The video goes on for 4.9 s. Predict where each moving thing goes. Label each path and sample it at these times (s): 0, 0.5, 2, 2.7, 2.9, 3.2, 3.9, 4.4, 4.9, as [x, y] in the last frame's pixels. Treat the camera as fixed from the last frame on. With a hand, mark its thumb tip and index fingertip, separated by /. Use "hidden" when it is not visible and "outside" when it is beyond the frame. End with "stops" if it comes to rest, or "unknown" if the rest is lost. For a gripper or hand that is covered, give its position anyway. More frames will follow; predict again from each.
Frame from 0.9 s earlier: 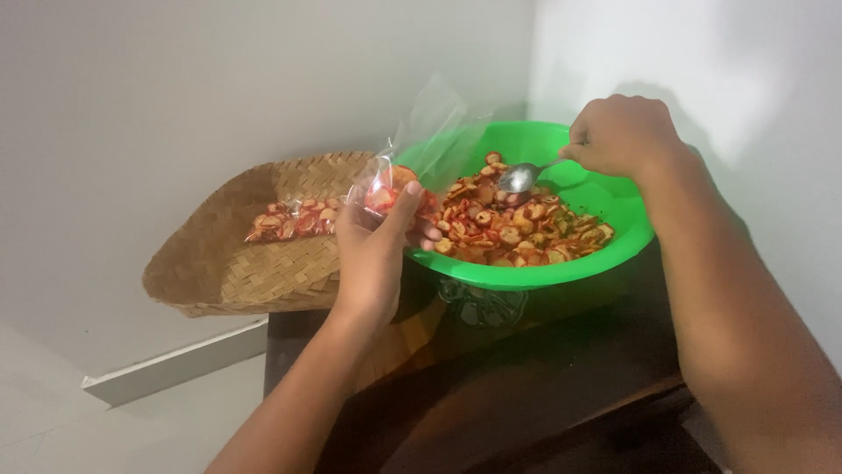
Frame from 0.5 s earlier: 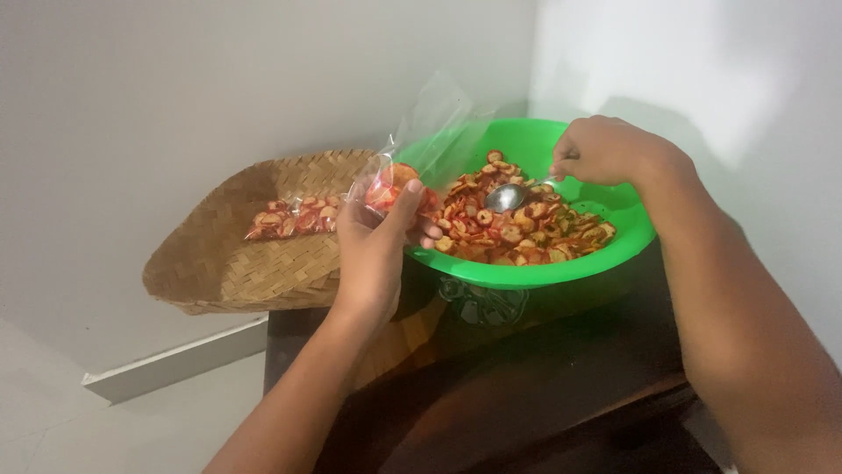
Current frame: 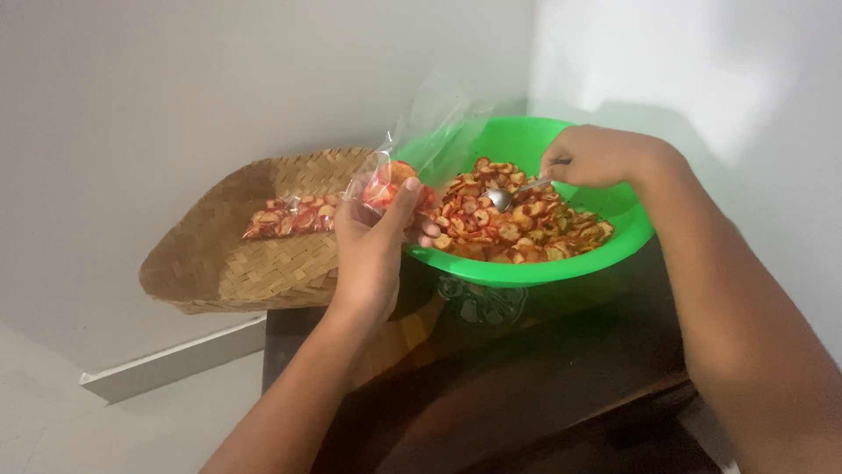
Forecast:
metal spoon: [524, 190] [525, 175] [514, 176] [522, 140] [531, 119] [551, 111] [520, 142] [506, 110] [545, 67]
clear plastic bag of red chips: [409, 157] [410, 153] [408, 152] [388, 155] [396, 160] [413, 171] [426, 177] [420, 170] [369, 131]
left hand: [412, 180]/[404, 172] [410, 178]/[401, 170] [413, 178]/[404, 173] [390, 166]/[409, 196] [396, 166]/[413, 201] [412, 174]/[420, 201] [434, 185]/[431, 221] [437, 188]/[422, 171] [393, 169]/[398, 152]
right hand: [548, 173]/[550, 183] [558, 156]/[564, 165] [545, 156]/[550, 175] [554, 110]/[579, 138] [578, 97]/[597, 127] [604, 92]/[608, 115] [536, 111]/[574, 133] [532, 85]/[589, 102] [567, 53]/[605, 79]

